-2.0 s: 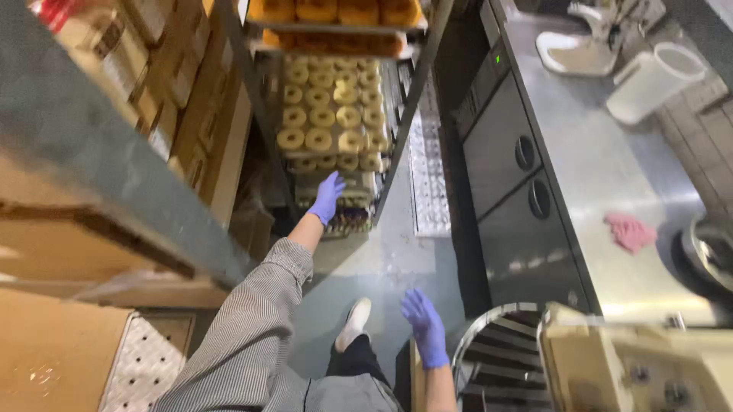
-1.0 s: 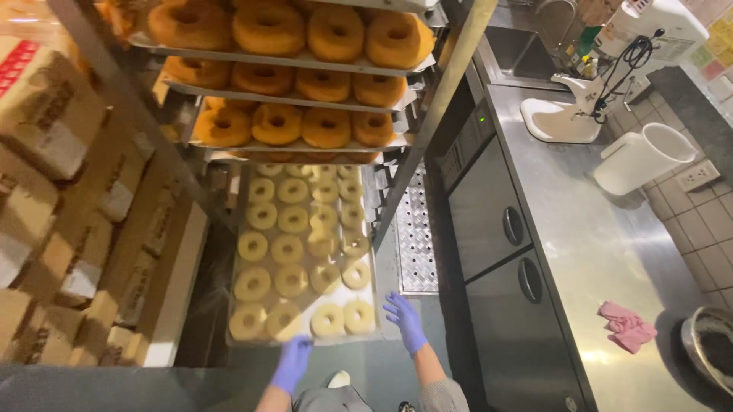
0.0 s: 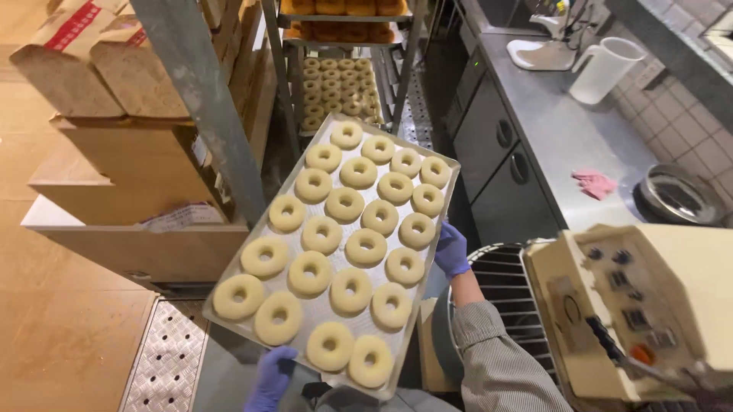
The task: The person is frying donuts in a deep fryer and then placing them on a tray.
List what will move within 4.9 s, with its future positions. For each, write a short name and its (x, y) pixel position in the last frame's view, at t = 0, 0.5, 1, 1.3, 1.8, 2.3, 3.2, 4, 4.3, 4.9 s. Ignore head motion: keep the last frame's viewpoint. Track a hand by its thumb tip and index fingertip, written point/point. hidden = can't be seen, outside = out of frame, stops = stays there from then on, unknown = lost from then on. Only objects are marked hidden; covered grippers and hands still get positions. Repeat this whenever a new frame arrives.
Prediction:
metal baking tray: (344, 238) (341, 282) (214, 151) (148, 87) (185, 113) (190, 136) (179, 111) (177, 116) (174, 113) (177, 107)
pale ring donut: (238, 296) (233, 310) (83, 157) (21, 80) (58, 107) (68, 121) (63, 101) (65, 109) (61, 105) (63, 102)
pale ring donut: (265, 256) (263, 282) (124, 143) (67, 75) (104, 101) (112, 113) (109, 94) (111, 101) (108, 96) (110, 95)
pale ring donut: (286, 213) (292, 248) (165, 120) (112, 62) (148, 87) (155, 98) (151, 80) (155, 86) (151, 82) (152, 80)
pale ring donut: (313, 184) (322, 225) (205, 108) (154, 57) (187, 83) (193, 92) (189, 74) (193, 80) (189, 76) (190, 73)
pale ring donut: (323, 158) (339, 203) (230, 87) (180, 43) (212, 70) (216, 78) (212, 60) (215, 67) (212, 62) (212, 59)
pale ring donut: (346, 135) (368, 182) (266, 74) (215, 34) (245, 63) (249, 71) (242, 54) (245, 59) (242, 55) (242, 51)
pale ring donut: (278, 318) (251, 338) (102, 190) (36, 112) (73, 139) (85, 153) (81, 133) (81, 141) (79, 136) (81, 135)
pale ring donut: (309, 274) (288, 306) (152, 176) (90, 107) (126, 134) (137, 145) (133, 126) (135, 133) (133, 128) (135, 126)
pale ring donut: (322, 235) (311, 272) (183, 153) (127, 93) (161, 119) (169, 128) (165, 109) (170, 116) (166, 112) (169, 109)
pale ring donut: (345, 205) (342, 248) (222, 140) (167, 86) (201, 111) (207, 119) (203, 101) (205, 107) (203, 102) (203, 100)
pale ring donut: (359, 173) (365, 219) (255, 119) (201, 70) (232, 96) (237, 103) (232, 86) (235, 92) (232, 88) (232, 85)
pale ring donut: (378, 149) (392, 197) (288, 102) (233, 60) (262, 87) (267, 93) (261, 76) (263, 81) (259, 78) (259, 74)
pale ring donut: (330, 346) (278, 379) (128, 230) (56, 149) (94, 178) (108, 192) (103, 172) (104, 180) (100, 175) (103, 174)
pale ring donut: (350, 291) (315, 331) (174, 207) (111, 136) (147, 163) (159, 174) (154, 155) (157, 162) (155, 157) (156, 155)
pale ring donut: (365, 247) (345, 294) (215, 184) (154, 123) (190, 147) (199, 155) (195, 137) (198, 143) (194, 138) (196, 136)
pale ring donut: (380, 217) (368, 267) (246, 167) (188, 111) (221, 135) (229, 143) (223, 125) (226, 130) (224, 125) (224, 124)
pale ring donut: (395, 188) (395, 238) (280, 147) (222, 98) (253, 122) (258, 129) (253, 110) (256, 116) (253, 112) (251, 107)
pale ring donut: (407, 162) (415, 213) (306, 128) (248, 83) (278, 108) (281, 115) (275, 96) (278, 102) (290, 124) (265, 101)
pale ring donut: (370, 360) (304, 410) (150, 256) (72, 175) (114, 204) (128, 220) (122, 198) (124, 206) (121, 201) (123, 198)
pale ring donut: (391, 306) (346, 359) (199, 235) (130, 163) (169, 189) (182, 200) (177, 180) (181, 186) (178, 182) (179, 179)
pale ring donut: (404, 267) (374, 324) (237, 215) (172, 151) (209, 175) (220, 183) (214, 164) (217, 170) (214, 165) (215, 162)
pale ring donut: (417, 230) (402, 288) (272, 194) (209, 135) (243, 159) (251, 166) (244, 147) (249, 152) (245, 148) (246, 145)
pale ring donut: (428, 199) (421, 253) (251, 92) outside (243, 58) (258, 100) outside outside stops
pale ring donut: (435, 172) (443, 225) (299, 107) (218, 28) (274, 67) (281, 88) (239, 78) outside stops
left hand: (288, 352)/(289, 349) (254, 376)/(255, 357) (102, 209)/(105, 204) (42, 126)/(35, 119) (57, 168)/(75, 177) (59, 160)/(82, 163) (54, 143)/(78, 144) (58, 150)/(78, 158) (53, 146)/(78, 150) (54, 146)/(79, 151)
right hand: (430, 233)/(429, 219) (426, 280)/(426, 283) (297, 210)/(295, 203) (236, 150)/(234, 141) (259, 162)/(255, 158) (312, 113)/(317, 119) (264, 132)/(274, 125) (276, 65)/(281, 60) (298, 126)/(295, 127) (265, 101)/(279, 85)

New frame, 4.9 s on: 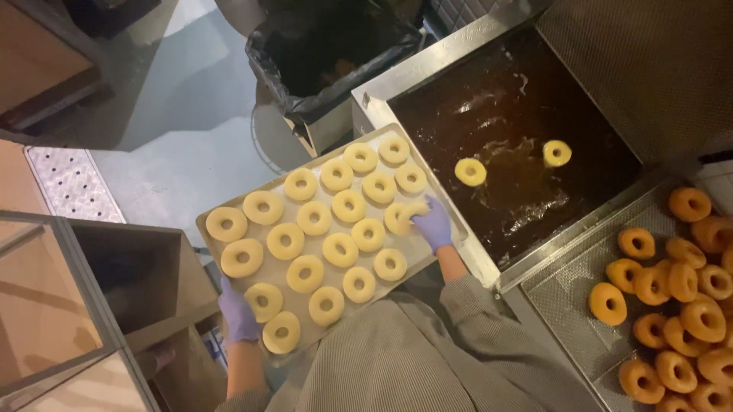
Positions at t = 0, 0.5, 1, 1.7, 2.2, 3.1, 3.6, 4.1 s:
pale ring donut: (361, 157) (361, 160) (361, 160) (361, 160) (362, 160) (362, 161) (354, 166) (455, 153)
pale ring donut: (394, 149) (394, 153) (393, 153) (393, 152) (395, 151) (394, 148) (357, 159) (459, 146)
pale ring donut: (379, 188) (379, 191) (380, 191) (379, 190) (447, 172) hidden hidden hidden
pale ring donut: (410, 177) (411, 181) (411, 180) (394, 184) (450, 168) hidden hidden hidden
pale ring donut: (399, 220) (456, 196) hidden hidden hidden hidden hidden hidden
pale ring donut: (415, 214) (459, 193) hidden hidden hidden hidden hidden hidden
left hand: (223, 280)/(240, 272) (224, 282)/(241, 278) (226, 280)/(242, 275) (225, 283)/(244, 283) (225, 280)/(243, 277) (234, 291)/(244, 286) (224, 283)/(242, 284) (224, 284)/(241, 285)
right hand: (416, 216)/(431, 195) (453, 201)/(472, 174) (419, 190)/(419, 185) (393, 184)/(405, 166) (446, 170)/(467, 142) (393, 148)/(405, 152) (355, 160)/(364, 151) (449, 147)/(467, 126)

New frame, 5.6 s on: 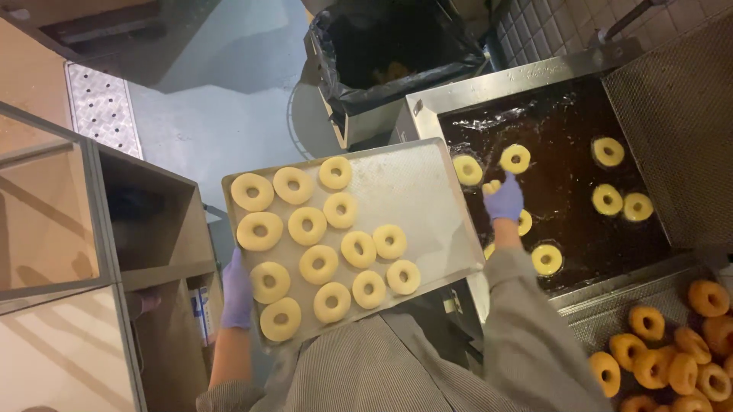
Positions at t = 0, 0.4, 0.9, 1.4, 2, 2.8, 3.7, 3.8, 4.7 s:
pale ring donut: (334, 173) (336, 171) (335, 173) (335, 172) (335, 170) (336, 172) (464, 198) (495, 197) hidden
pale ring donut: (340, 209) (342, 208) (340, 210) (341, 210) (340, 208) (335, 212) (461, 203) (493, 201) hidden
pale ring donut: (359, 248) (359, 247) (357, 250) (358, 249) (359, 248) (354, 252) (362, 248) (362, 248) (382, 269)
pale ring donut: (389, 241) (389, 240) (403, 267) (410, 280) (445, 255) hidden hidden hidden hidden
pale ring donut: (403, 277) (402, 276) (401, 281) (402, 279) (438, 262) hidden hidden hidden hidden
left hand: (244, 263)/(245, 247) (243, 261)/(245, 246) (237, 252)/(250, 251) (238, 250)/(249, 246) (236, 247)/(248, 243) (233, 253)/(249, 251) (241, 252)/(252, 251) (239, 251)/(253, 252) (240, 251)/(258, 254)
right hand: (488, 184)/(512, 168) (388, 237)/(397, 225) (410, 266)/(413, 239) (413, 286)/(417, 274) (443, 258)/(466, 239) (338, 174)/(347, 163) (461, 199)/(487, 175) (492, 198)/(513, 178) (383, 265)/(383, 251)

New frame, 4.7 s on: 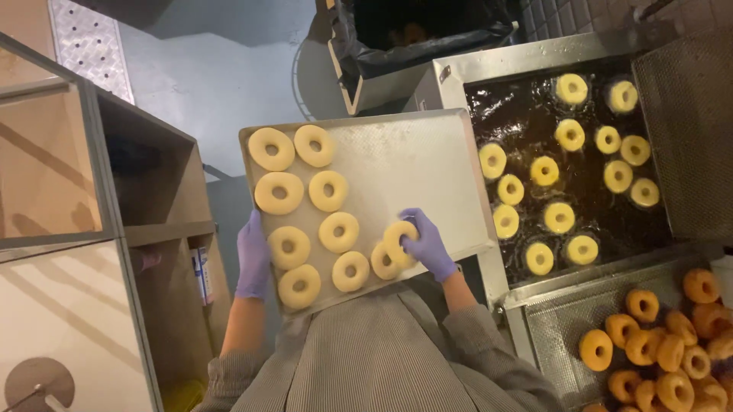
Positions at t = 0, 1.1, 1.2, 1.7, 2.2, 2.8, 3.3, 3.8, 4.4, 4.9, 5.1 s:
pale ring donut: (271, 149) (265, 148) (267, 147) (270, 148) (270, 149) (270, 146) (273, 145) (271, 145) (270, 144) (266, 154) (278, 184)
pale ring donut: (315, 145) (308, 144) (313, 144) (323, 168) (350, 207) hidden hidden hidden hidden hidden hidden
pale ring donut: (328, 190) (322, 190) (325, 189) (328, 194) (352, 188) hidden hidden hidden hidden hidden hidden
pale ring donut: (339, 231) (334, 232) (335, 231) (338, 232) (339, 233) (339, 230) (345, 246) (399, 247) hidden hidden hidden
pale ring donut: (350, 271) (345, 273) (347, 271) (349, 272) (351, 271) (350, 270) (349, 273) (391, 252) hidden hidden hidden
right hand: (402, 237)/(402, 223) (368, 145)/(360, 136) (330, 134)/(325, 129) (330, 164)/(331, 142) (356, 201)/(363, 178) (452, 158)/(454, 149) (343, 251)/(353, 238) (401, 252)/(409, 224) (364, 139)/(361, 129) (272, 151)/(276, 138) (285, 181)/(279, 160)

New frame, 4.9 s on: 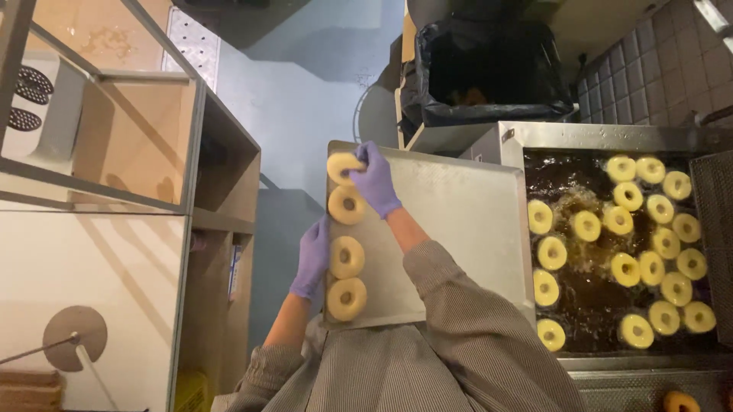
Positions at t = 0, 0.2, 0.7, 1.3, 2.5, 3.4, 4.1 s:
metal baking tray: (427, 238) (427, 235) (415, 236) (426, 234) (427, 227) (408, 247) (365, 398)
pale ring donut: (345, 169) (349, 198) (525, 214) hidden hidden hidden hidden
pale ring donut: (347, 205) (344, 207) (521, 218) hidden hidden hidden hidden
pale ring donut: (346, 256) (344, 255) (344, 257) (346, 257) (395, 284) (605, 256) hidden
pale ring donut: (346, 299) (345, 297) (347, 299) (348, 300) (358, 288) (597, 263) hidden
left hand: (324, 218)/(330, 219) (326, 218)/(330, 226) (326, 218)/(331, 227) (325, 217)/(327, 221) (329, 210)/(337, 217) (319, 238)/(309, 241) (268, 360)/(261, 352)
right hand: (351, 168)/(358, 158) (355, 196)/(355, 177) (514, 218)/(542, 205) (369, 233)/(367, 217) (381, 287)/(385, 247) (597, 260)/(625, 246) outside

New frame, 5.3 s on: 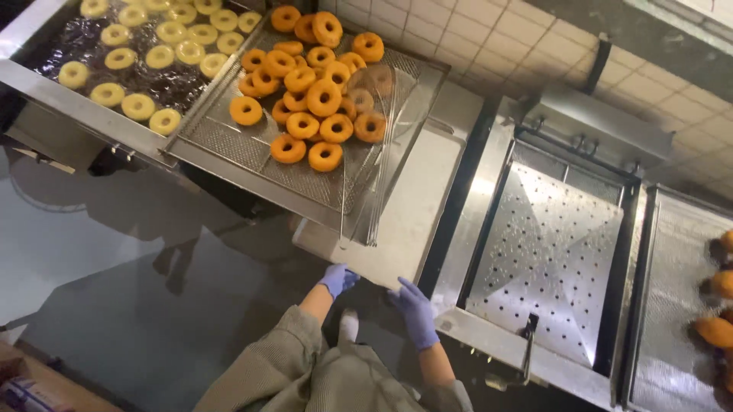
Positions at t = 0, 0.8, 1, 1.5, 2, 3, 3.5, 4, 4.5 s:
metal baking tray: (401, 212) (374, 226) stops
metal tongs: (357, 206) (317, 200) (268, 206) (253, 112) (248, 103) (240, 85) (225, 92) (218, 72) (237, 49)
left hand: (349, 260)/(358, 267) (117, 373)/(120, 365) (75, 333)/(90, 326) outside outside outside outside outside outside
right hand: (401, 291)/(398, 284) (259, 243)/(261, 235) (209, 235)/(215, 223) (183, 132)/(199, 150) (239, 35)/(250, 40) (173, 62)/(197, 74) (151, 69)/(180, 77) (153, 51)/(178, 55) (180, 25)/(202, 36)

